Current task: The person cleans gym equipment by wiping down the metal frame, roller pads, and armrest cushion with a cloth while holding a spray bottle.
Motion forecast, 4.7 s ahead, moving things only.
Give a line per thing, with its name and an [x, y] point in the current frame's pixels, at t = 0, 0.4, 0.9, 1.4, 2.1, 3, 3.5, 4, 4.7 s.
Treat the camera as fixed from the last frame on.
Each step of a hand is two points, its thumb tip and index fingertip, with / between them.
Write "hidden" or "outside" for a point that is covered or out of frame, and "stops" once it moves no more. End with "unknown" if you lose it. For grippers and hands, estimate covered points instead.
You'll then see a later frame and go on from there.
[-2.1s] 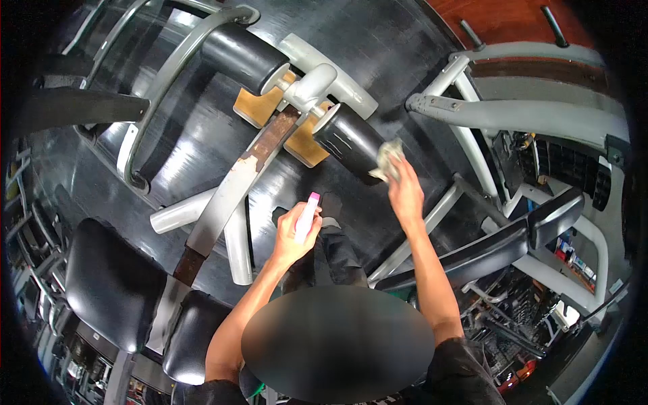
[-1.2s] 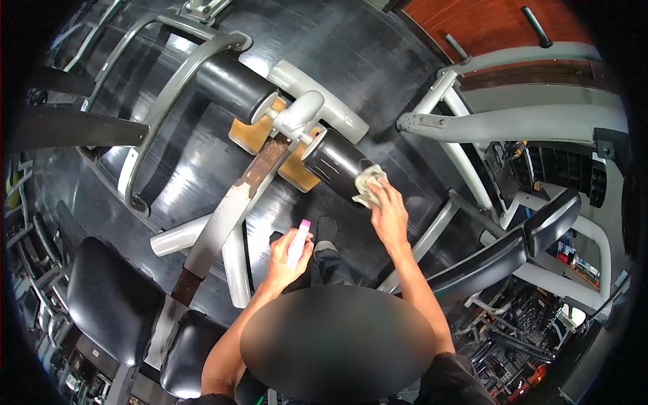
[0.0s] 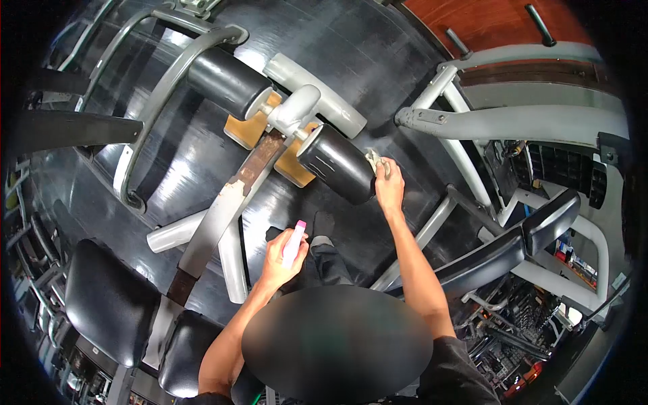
pale green cleaning cloth: [376, 161] [370, 169] [347, 163] [344, 118] [389, 130] [376, 160] [373, 175] [347, 164] [312, 136]
right hand: [381, 160]/[384, 157] [369, 181]/[374, 167] [358, 186]/[349, 163] [344, 139]/[351, 116] [394, 136]/[397, 127] [381, 154]/[383, 159] [371, 183]/[389, 161] [359, 189]/[350, 164] [321, 158]/[313, 139]

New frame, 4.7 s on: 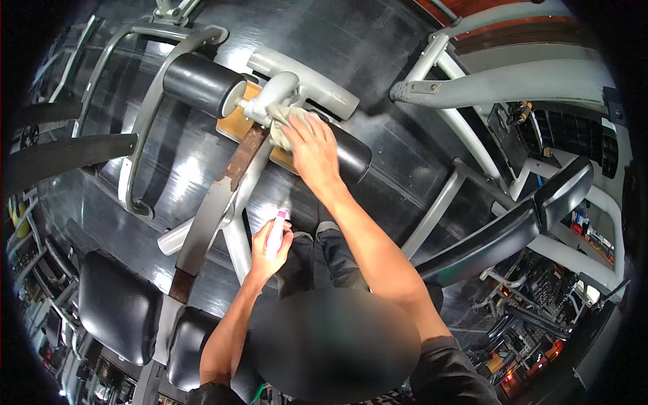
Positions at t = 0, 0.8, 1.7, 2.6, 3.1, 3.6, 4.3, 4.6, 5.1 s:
pale green cleaning cloth: [286, 123] [322, 121] [391, 167] [245, 98] [256, 86] [269, 69] [274, 126] [272, 116] [245, 106]
spray bottle with pink nozzle: [275, 233] [271, 234] [251, 149] [249, 155] [221, 168] [214, 175] [205, 181] [218, 176] [219, 163]
left hand: [289, 232]/[287, 224] [286, 229]/[283, 222] [265, 143]/[260, 147] [263, 150]/[257, 147] [235, 160]/[231, 158] [231, 166]/[226, 160] [224, 171]/[219, 166] [234, 168]/[229, 161] [238, 153]/[232, 149]
right hand: [298, 143]/[286, 125] [328, 133]/[331, 120] [391, 151]/[390, 156] [257, 108]/[244, 88] [257, 98]/[251, 83] [267, 74]/[273, 65] [258, 148]/[253, 134] [262, 138]/[253, 126] [255, 115]/[242, 114]

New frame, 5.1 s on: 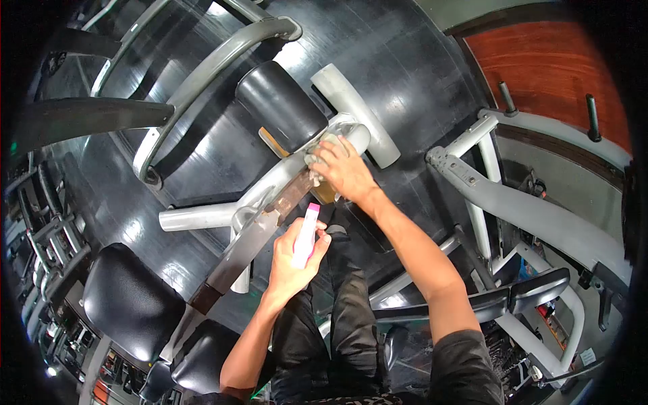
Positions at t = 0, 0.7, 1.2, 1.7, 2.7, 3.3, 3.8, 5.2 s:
pale green cleaning cloth: [321, 156] [329, 168] [336, 144] [348, 119] [375, 136] [365, 169] [400, 183] [275, 135]
spray bottle with pink nozzle: [305, 235] [304, 224] [312, 216] [314, 208] [300, 221] [273, 223] [257, 195] [209, 176]
left hand: [327, 234]/[321, 226] [329, 221]/[321, 215] [336, 213]/[329, 205] [336, 203]/[330, 195] [325, 214]/[319, 205] [298, 215]/[290, 210] [275, 189]/[271, 191] [222, 174]/[219, 168]
right hand: [328, 170]/[316, 163] [353, 169]/[336, 172] [349, 145]/[342, 136] [350, 112]/[349, 117] [377, 123]/[366, 124] [380, 150]/[365, 149] [416, 178]/[398, 167] [297, 149]/[280, 139]

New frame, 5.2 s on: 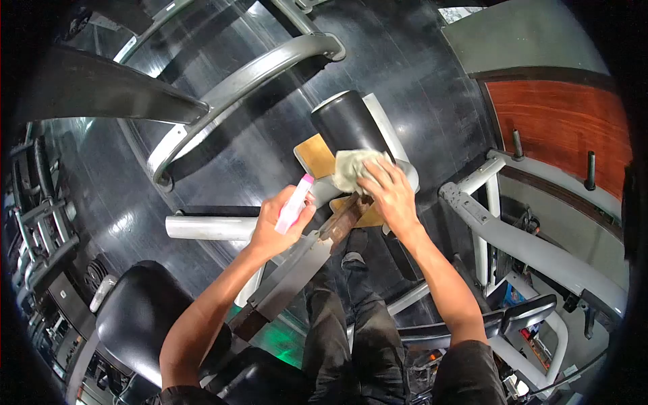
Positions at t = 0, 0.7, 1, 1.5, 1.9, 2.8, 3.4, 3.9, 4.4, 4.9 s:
pale green cleaning cloth: [356, 170] [338, 125] [387, 185] [336, 104] [410, 153] [404, 136] [371, 159] [326, 106] [402, 200] [344, 130]
right hand: [375, 188]/[363, 176] [360, 155]/[347, 137] [405, 192]/[400, 176] [356, 136]/[345, 112] [417, 160]/[418, 150] [411, 156]/[409, 136] [391, 188]/[380, 163] [349, 120]/[336, 96] [417, 197]/[413, 183] [367, 162]/[351, 139]

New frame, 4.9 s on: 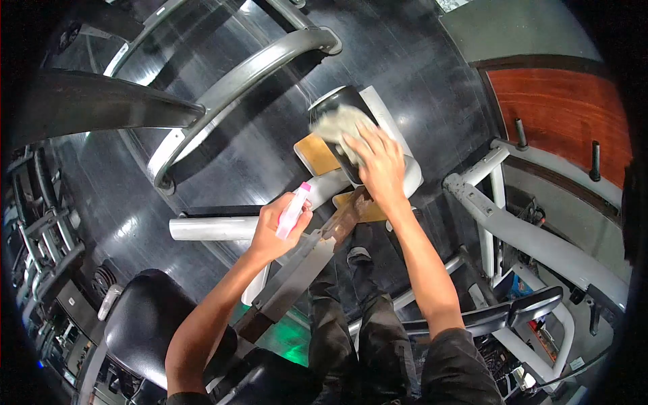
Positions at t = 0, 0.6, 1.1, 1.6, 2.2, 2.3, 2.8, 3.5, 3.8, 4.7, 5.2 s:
pale green cleaning cloth: [341, 128] [387, 126] [364, 135] [351, 148] [349, 124] [350, 118] [342, 124] [329, 107] [344, 116] [365, 158] [361, 91]
right hand: [367, 160]/[349, 136] [385, 121]/[386, 125] [371, 169]/[369, 143] [355, 156]/[356, 124] [376, 110]/[379, 103] [378, 107]/[380, 108] [363, 112]/[379, 90] [319, 122]/[336, 83] [342, 143]/[342, 105] [365, 184]/[356, 150] [338, 124]/[338, 93]

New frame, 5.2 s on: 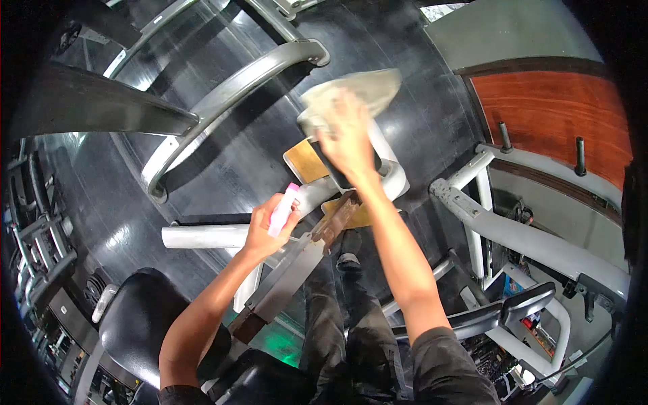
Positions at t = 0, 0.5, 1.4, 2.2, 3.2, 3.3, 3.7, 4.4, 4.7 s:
pale green cleaning cloth: [346, 99] [364, 185] [360, 134] [352, 152] [364, 147] [338, 117] [347, 180] [338, 180] [296, 150]
right hand: [325, 131]/[325, 101] [363, 203]/[363, 175] [368, 127]/[367, 115] [362, 171]/[357, 140] [359, 166]/[365, 133] [337, 142]/[338, 107] [368, 193]/[346, 168] [345, 193]/[330, 182] [323, 163]/[298, 147]

